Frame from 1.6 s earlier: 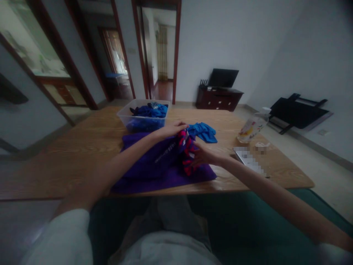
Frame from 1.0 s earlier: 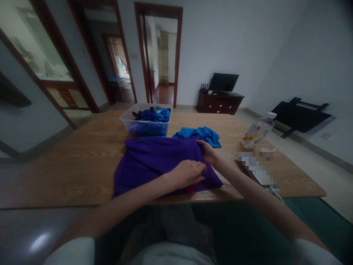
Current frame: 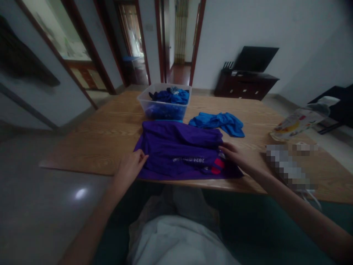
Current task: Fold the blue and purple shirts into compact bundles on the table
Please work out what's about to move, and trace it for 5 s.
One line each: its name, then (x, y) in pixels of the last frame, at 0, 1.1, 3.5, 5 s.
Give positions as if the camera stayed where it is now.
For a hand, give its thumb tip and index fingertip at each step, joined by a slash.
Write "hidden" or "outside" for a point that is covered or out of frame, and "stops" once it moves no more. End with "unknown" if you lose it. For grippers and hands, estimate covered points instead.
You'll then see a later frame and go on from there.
left hand: (146, 155)/(143, 159) (152, 132)/(150, 130) (151, 141)/(152, 139) (169, 163)/(174, 161)
right hand: (217, 147)/(216, 147) (216, 130)/(215, 128) (228, 152)/(226, 142) (209, 175)/(202, 166)

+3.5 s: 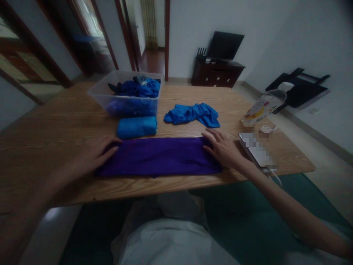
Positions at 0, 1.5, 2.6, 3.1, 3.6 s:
left hand: (115, 149)/(119, 144) (142, 171)/(149, 167) (141, 170)/(144, 176) (136, 171)/(143, 170) (130, 173)/(141, 163)
right hand: (205, 147)/(203, 136) (188, 175)/(180, 167) (208, 168)/(199, 164) (186, 174)/(181, 158) (183, 170)/(178, 161)

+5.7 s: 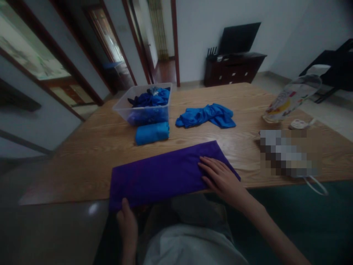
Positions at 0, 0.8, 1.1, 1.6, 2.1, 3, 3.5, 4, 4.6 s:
purple shirt: (168, 175) (158, 174) (159, 175) (182, 165) (189, 165) (179, 172) (185, 181) (187, 167) (184, 164)
right hand: (205, 176)/(199, 164) (198, 176)/(194, 159) (200, 175)/(194, 160) (207, 161)/(196, 157) (214, 168)/(214, 155) (193, 197)/(180, 184) (204, 201)/(189, 191) (199, 164)/(202, 172) (197, 156)/(199, 144)

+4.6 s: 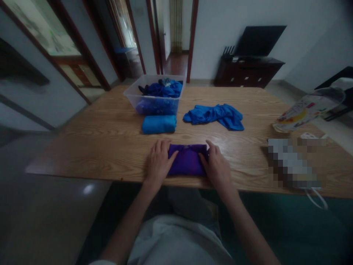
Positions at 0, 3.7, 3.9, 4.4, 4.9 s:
purple shirt: (188, 160) (175, 139) (179, 145) (173, 140) (181, 140)
folded blue shirt: (159, 124) (189, 145) (194, 157) (172, 163) (172, 160)
left hand: (178, 151)/(172, 142) (174, 151)/(181, 132) (175, 155)/(188, 139) (165, 141)/(174, 129) (176, 138)/(175, 130)
right hand: (202, 154)/(204, 142) (213, 163)/(211, 146) (199, 157)/(198, 137) (191, 176)/(189, 152) (192, 165)/(191, 145)

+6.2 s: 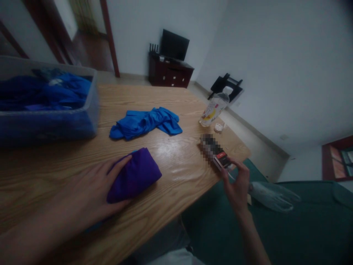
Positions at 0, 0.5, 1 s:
purple shirt: (130, 178) (131, 176) (144, 196)
folded blue shirt: (97, 225) (95, 225) (147, 168)
left hand: (128, 195)/(131, 158) (126, 193)/(130, 158) (124, 207)/(147, 171)
right hand: (223, 169)/(231, 159) (216, 161)/(222, 150) (152, 183)/(148, 163)

